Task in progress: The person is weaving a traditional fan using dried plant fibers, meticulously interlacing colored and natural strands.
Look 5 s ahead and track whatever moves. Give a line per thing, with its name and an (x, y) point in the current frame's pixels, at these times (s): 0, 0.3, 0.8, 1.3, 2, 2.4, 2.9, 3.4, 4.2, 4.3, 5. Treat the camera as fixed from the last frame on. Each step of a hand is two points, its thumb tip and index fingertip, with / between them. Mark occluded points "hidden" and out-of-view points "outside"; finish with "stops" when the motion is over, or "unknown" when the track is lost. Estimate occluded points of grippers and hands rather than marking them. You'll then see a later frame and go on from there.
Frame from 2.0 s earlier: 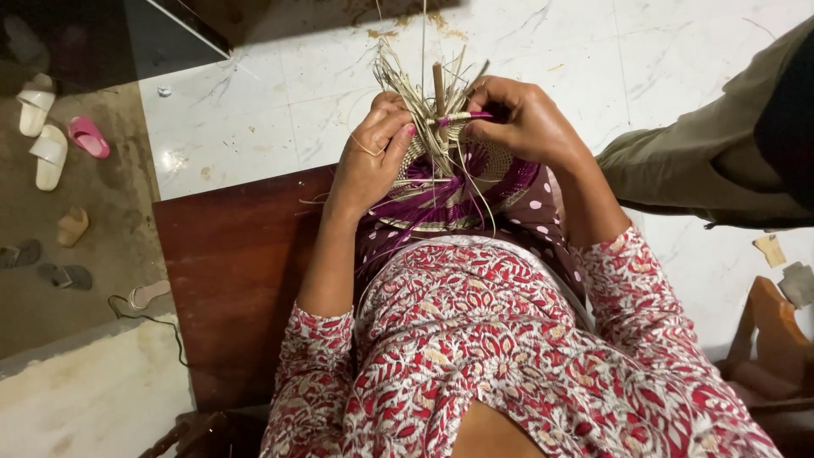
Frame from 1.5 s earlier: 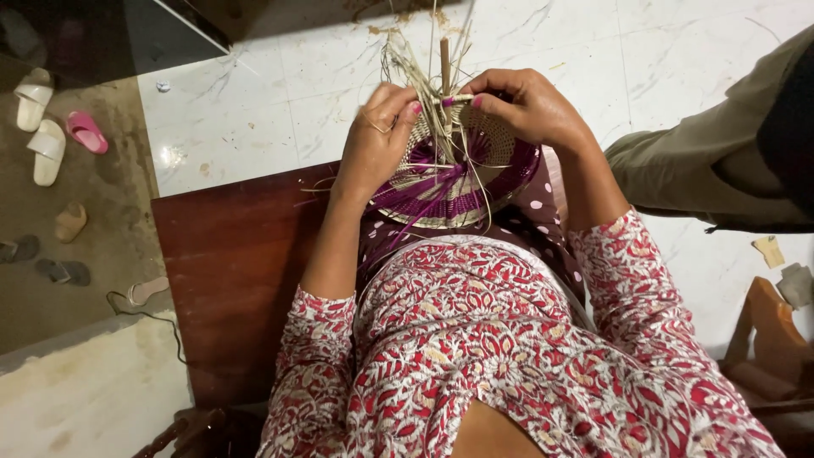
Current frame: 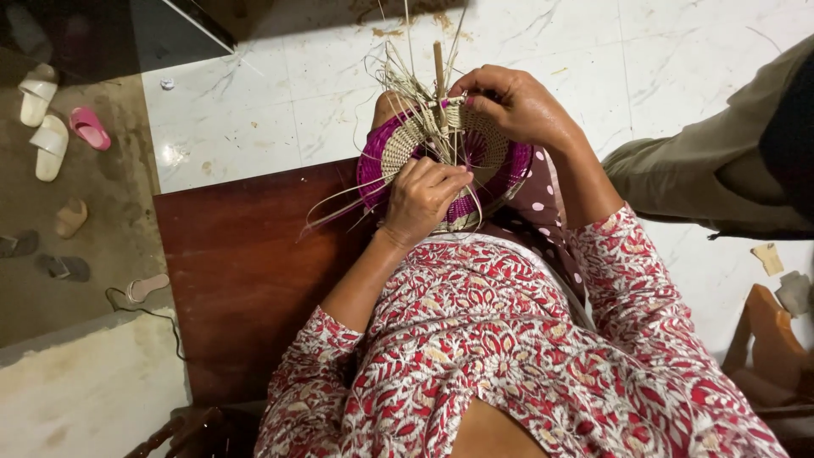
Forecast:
round purple and natural woven fan with stick handle: (445, 158) (446, 158) (448, 154) (451, 155) (449, 155) (445, 149) (451, 99) outside (448, 81) (435, 100) (421, 53)
left hand: (464, 184)/(469, 173) (453, 203)/(465, 192) (445, 171)/(502, 142) (402, 189)/(417, 162) (444, 73)/(421, 43) (444, 45)/(438, 58) outside/(403, 9) outside (316, 25)/(328, 6) (322, 40)/(333, 21) (297, 10)/outside
right hand: (470, 98)/(453, 93) (473, 98)/(458, 91) (479, 94)/(464, 86) (488, 94)/(470, 86) (475, 106)/(458, 87) (484, 93)/(481, 66) (417, 189)/(418, 150) (522, 94)/(521, 81) (563, 30)/(535, 44) (533, 81)/(525, 79) (618, 64)/(611, 44)

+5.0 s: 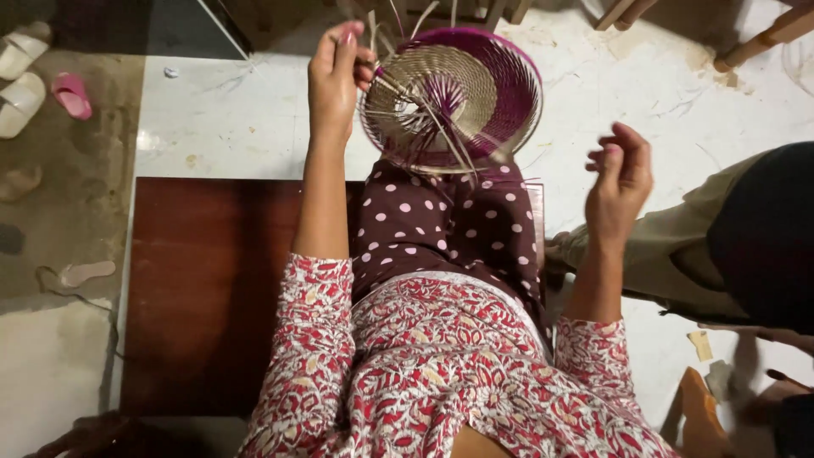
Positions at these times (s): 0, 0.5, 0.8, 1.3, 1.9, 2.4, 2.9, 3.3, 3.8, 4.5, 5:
round purple and natural woven fan with stick handle: (450, 99) (434, 163) (419, 185) (439, 189) (449, 177) (453, 184) (451, 186) (449, 188) (449, 184) (450, 182) (438, 188)
left hand: (351, 37)/(364, 29) (406, 34)/(416, 25) (438, 53)/(434, 78) (435, 155)/(437, 150) (458, 171)/(455, 170) (473, 192)/(475, 189) (463, 196)/(461, 197) (376, 242)/(375, 239) (336, 183)/(324, 168) (472, 194)/(468, 196) (429, 217)/(426, 214)
right hand: (615, 146)/(611, 128) (553, 146)/(536, 121) (515, 163)/(501, 152) (512, 174)/(506, 159) (519, 201)/(515, 185) (510, 168)/(500, 160) (516, 170)/(498, 167) (517, 170)/(499, 166) (517, 170)/(500, 166) (515, 177)/(497, 170) (501, 183)/(493, 174)

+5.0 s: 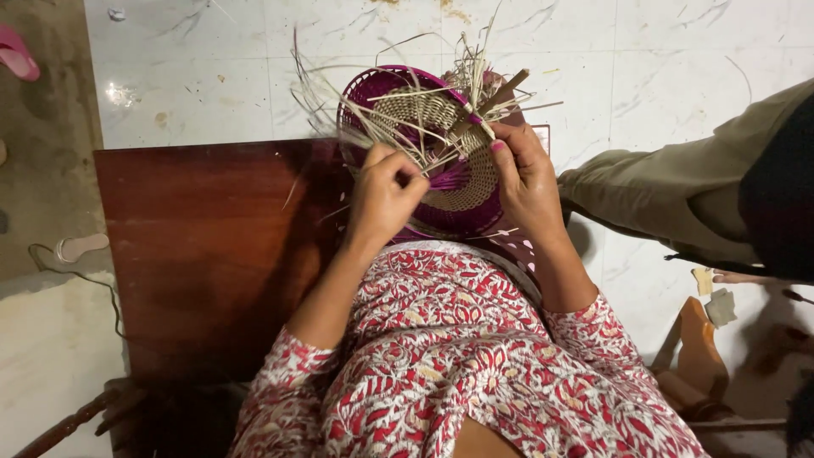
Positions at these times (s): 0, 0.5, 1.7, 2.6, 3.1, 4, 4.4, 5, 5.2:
round purple and natural woven fan with stick handle: (425, 151) (427, 146) (428, 147) (444, 143) (459, 144) (454, 141) stops
left hand: (417, 183)/(414, 181) (282, 175)/(271, 159) (415, 181)/(410, 183) (480, 161)/(478, 164) (495, 166)/(491, 164) (485, 167)/(483, 168) (493, 166)/(490, 164) (445, 170)/(445, 176) (396, 168)/(395, 169)
right hand: (499, 142)/(489, 131) (508, 131)/(498, 115) (506, 140)/(497, 125) (527, 134)/(520, 118) (540, 142)/(532, 128) (539, 139)/(529, 127) (531, 143)/(527, 125) (516, 156)/(516, 131) (514, 159)/(515, 132)

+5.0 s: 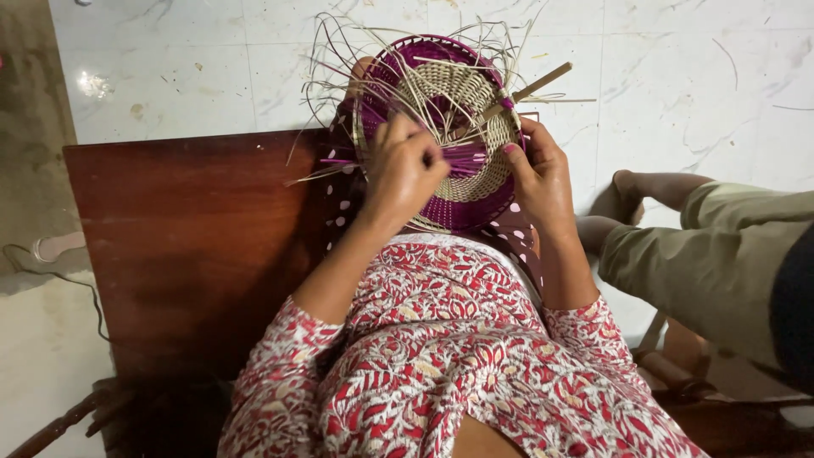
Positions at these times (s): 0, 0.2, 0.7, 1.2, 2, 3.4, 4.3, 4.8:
left hand: (433, 162)/(433, 168) (382, 160)/(381, 161) (335, 157)/(329, 159) (461, 166)/(461, 167) (466, 159)/(469, 165) (405, 127)/(407, 127) (460, 150)/(464, 155) (321, 129)/(318, 133)
right hand: (505, 146)/(505, 120) (503, 149)/(503, 121) (507, 146)/(506, 119) (511, 146)/(508, 121) (505, 148)/(506, 125) (526, 138)/(524, 118) (496, 156)/(514, 123) (497, 154)/(517, 120)

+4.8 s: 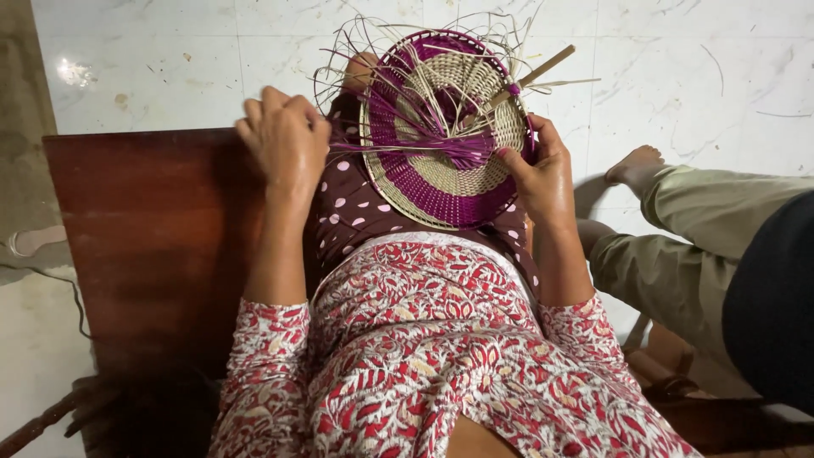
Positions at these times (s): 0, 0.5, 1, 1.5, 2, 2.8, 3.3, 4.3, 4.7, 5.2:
left hand: (316, 124)/(313, 128) (479, 159)/(478, 164) (477, 154)/(477, 156) (477, 158)/(468, 162) (472, 155)/(468, 156) (475, 161)/(476, 158) (476, 159)/(474, 155) (463, 155)/(468, 160) (402, 146)/(396, 149) (300, 125)/(298, 126)

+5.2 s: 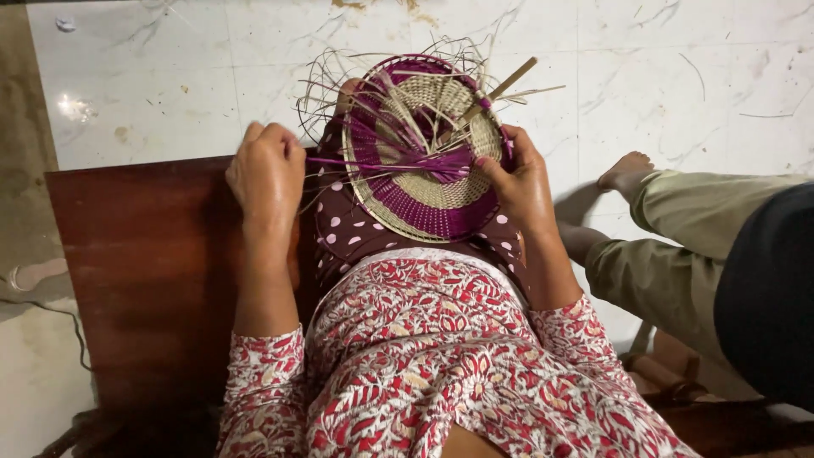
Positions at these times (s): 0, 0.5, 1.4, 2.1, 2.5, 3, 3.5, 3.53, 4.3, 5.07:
left hand: (293, 149)/(291, 150) (456, 179)/(459, 175) (427, 159)/(431, 162) (397, 137)/(387, 118) (457, 174)/(453, 181) (458, 166)/(456, 168) (454, 159)/(456, 162) (449, 159)/(452, 160) (400, 151)/(400, 155) (428, 155)/(431, 156)
right hand: (470, 162)/(486, 130) (472, 163)/(488, 131) (473, 166)/(490, 132) (473, 165)/(490, 132) (475, 165)/(493, 133) (463, 176)/(487, 143) stops

